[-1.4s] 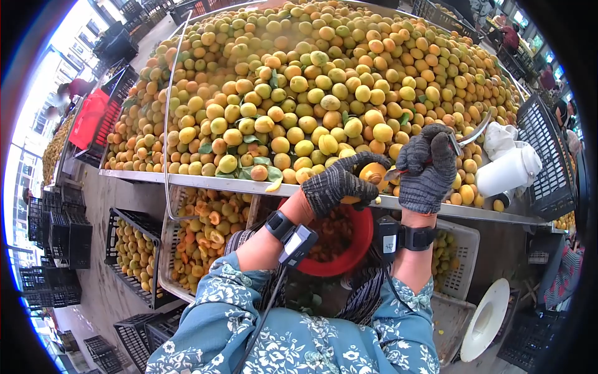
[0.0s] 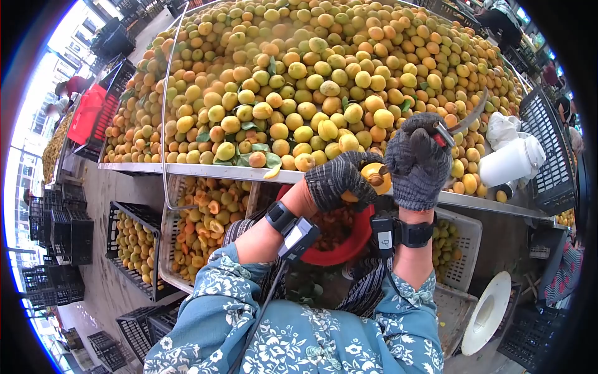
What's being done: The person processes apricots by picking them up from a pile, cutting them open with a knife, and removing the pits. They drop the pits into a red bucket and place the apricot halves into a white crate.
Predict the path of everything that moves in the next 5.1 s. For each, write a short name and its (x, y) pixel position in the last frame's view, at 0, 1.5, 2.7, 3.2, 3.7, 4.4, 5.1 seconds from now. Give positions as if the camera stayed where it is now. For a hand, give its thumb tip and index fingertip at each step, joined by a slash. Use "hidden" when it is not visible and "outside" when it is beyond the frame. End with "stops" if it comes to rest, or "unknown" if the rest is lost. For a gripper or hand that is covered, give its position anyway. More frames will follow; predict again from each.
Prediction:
curved knife with red handle: (446, 136) (433, 119) (353, 136) (416, 127) (418, 129) (430, 127) (453, 131)
orange apricot: (375, 179) (362, 149) (346, 142) (331, 133) (250, 174) hidden hidden
left hand: (372, 201)/(386, 174) (376, 164)/(368, 142) (357, 153)/(343, 136) (343, 144)/(346, 113) (246, 155)/(262, 147) (240, 168)/(241, 161) (359, 113)/(355, 97)
right hand: (418, 126)/(408, 122) (415, 112)/(409, 119) (345, 149)/(355, 136) (395, 133)/(395, 128) (401, 136)/(401, 131) (410, 130)/(413, 127) (434, 127)/(435, 124)

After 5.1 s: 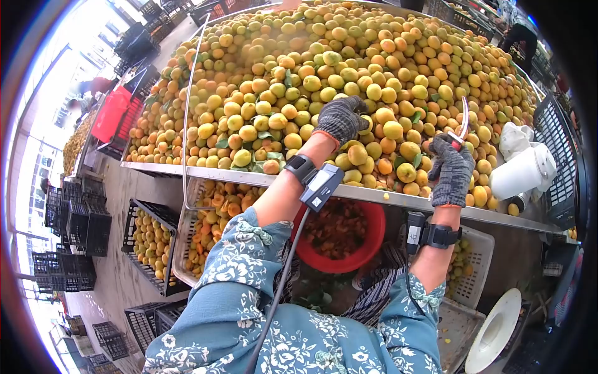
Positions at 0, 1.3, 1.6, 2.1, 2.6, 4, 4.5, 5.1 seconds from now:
curved knife with red handle: (457, 140) (379, 136) (376, 140) (364, 148) (445, 147) (389, 132) (378, 138) (383, 136)
yellow-green apricot: (361, 122) (322, 119) (341, 133) (345, 142) (326, 131) (356, 136) (334, 120) (338, 133)
left hand: (367, 124)/(364, 109) (324, 126)/(326, 106) (339, 139)/(341, 118) (340, 141)/(349, 129) (326, 135)/(327, 118) (352, 142)/(356, 130) (349, 138)/(336, 116) (340, 141)/(342, 116)
right hand: (438, 137)/(440, 134) (363, 138)/(363, 135) (358, 141)/(359, 140) (357, 151)/(366, 147) (433, 149)/(438, 150) (376, 129)/(372, 129) (371, 139)/(371, 145) (365, 136)/(367, 135)

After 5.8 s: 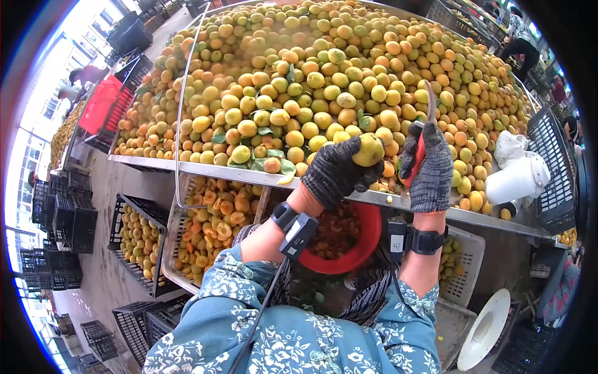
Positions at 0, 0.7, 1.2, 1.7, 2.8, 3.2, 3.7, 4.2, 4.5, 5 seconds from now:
curved knife with red handle: (425, 128) (396, 134) (377, 141) (369, 149) (383, 143) (371, 146) (368, 151) (389, 142) (374, 151) (369, 160)
yellow-green apricot: (368, 151) (353, 143) (357, 149) (348, 153) (351, 143) (354, 151) (353, 152) (342, 139) (338, 134) (326, 128)
left hand: (357, 142)/(371, 141) (365, 167)/(365, 134) (364, 175)/(368, 136) (356, 173)/(355, 143) (363, 168)/(356, 126) (358, 166)/(358, 137) (353, 155)/(355, 134) (363, 162)/(349, 124) (360, 162)/(347, 120) (346, 156)/(334, 115)
right hand: (430, 121)/(409, 129) (400, 131)/(389, 135) (375, 144)/(376, 143) (361, 150)/(367, 149) (386, 143)/(374, 151) (369, 148)/(376, 157) (376, 147)/(367, 168) (400, 139)/(382, 154) (376, 149)/(369, 155) (369, 161)/(363, 167)

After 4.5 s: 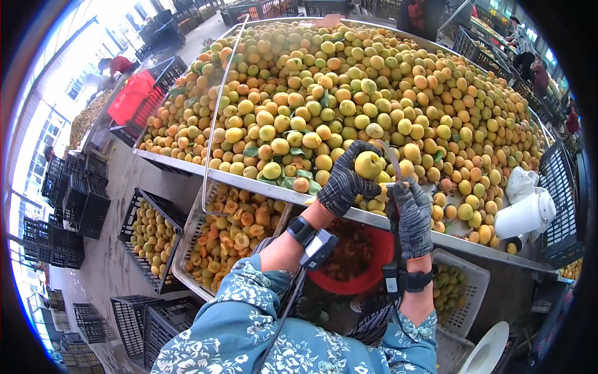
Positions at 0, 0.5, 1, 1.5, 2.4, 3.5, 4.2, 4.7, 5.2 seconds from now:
curved knife with red handle: (399, 183) (394, 190) (392, 204) (419, 183) (386, 182) (387, 180) stops
yellow-green apricot: (368, 165) (358, 158) (357, 170) (359, 161) (374, 164) (377, 167) (380, 163) (377, 162) (382, 164)
left hand: (385, 192)/(378, 152) (373, 185)/(367, 146) (359, 198)/(371, 165) (372, 184)/(373, 154) (371, 162)/(382, 151) (381, 171)/(383, 154) (369, 153)/(383, 157) (365, 155)/(371, 149) (377, 157)/(384, 159)
right hand: (401, 182)/(394, 186) (394, 192)/(388, 197) (397, 200)/(391, 208) (429, 183)/(416, 191) (378, 190)/(382, 184) (381, 187)/(384, 182) (381, 183)/(386, 176) stops

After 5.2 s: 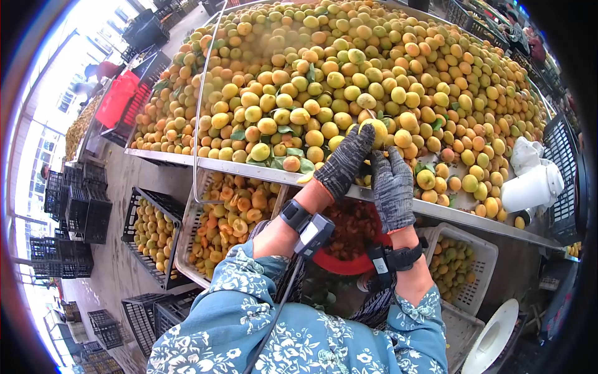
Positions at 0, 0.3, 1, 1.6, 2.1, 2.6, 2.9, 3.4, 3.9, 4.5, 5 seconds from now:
curved knife with red handle: (385, 151) (384, 151) (383, 151) (381, 155) (387, 154) (380, 156) (368, 157) (371, 157) (374, 158) (422, 143) (435, 147)
yellow-green apricot: (375, 134) (373, 136) (373, 133) (369, 138) (373, 135) (364, 133) (360, 139) (365, 140) (369, 143) (373, 146) (391, 157)
left hand: (368, 127)/(377, 128) (369, 128)/(377, 127) (359, 120)/(377, 125) (362, 121)/(371, 122) (378, 131)/(378, 121) (376, 144)/(375, 127) (353, 123)/(362, 118) (354, 124)/(362, 125) (362, 127)/(375, 132) (368, 125)/(376, 129) (373, 139)/(385, 140)
right hand: (377, 154)/(377, 149) (379, 159)/(385, 153) (374, 156)/(381, 147) (373, 161)/(382, 154) (379, 158)/(383, 149) (374, 159)/(377, 151) (364, 164)/(373, 146) (364, 159)/(371, 146) (365, 162)/(360, 155) (397, 154)/(406, 146) (413, 160)/(404, 144)

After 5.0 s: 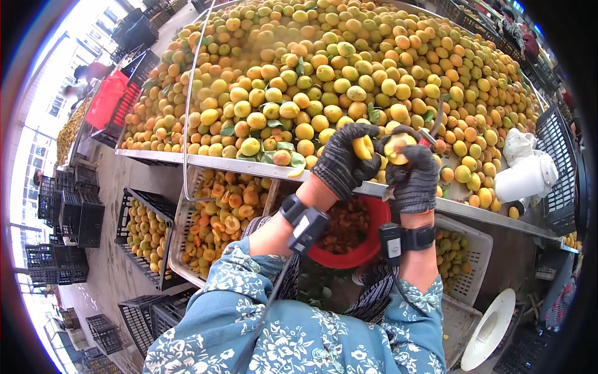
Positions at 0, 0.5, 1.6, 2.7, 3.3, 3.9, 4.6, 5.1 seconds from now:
curved knife with red handle: (427, 137) (421, 134) (482, 144) (467, 139) (458, 139) (456, 150) (455, 134) (402, 140)
yellow-green apricot: (382, 148) (389, 151) (401, 175) (396, 177) (395, 181) (399, 192) (386, 169) (374, 141)
left hand: (364, 130)/(376, 131) (373, 153)/(386, 131) (407, 199)/(416, 170) (406, 209)/(411, 173) (400, 204)/(407, 169) (405, 205)/(413, 190) (395, 168)/(394, 162) (392, 147)/(383, 130)
right hand: (405, 150)/(395, 134) (399, 158)/(399, 129) (467, 133)/(455, 126) (445, 130)/(439, 125) (443, 130)/(431, 128) (454, 137)/(445, 141) (431, 128)/(428, 128) (392, 134)/(387, 143)

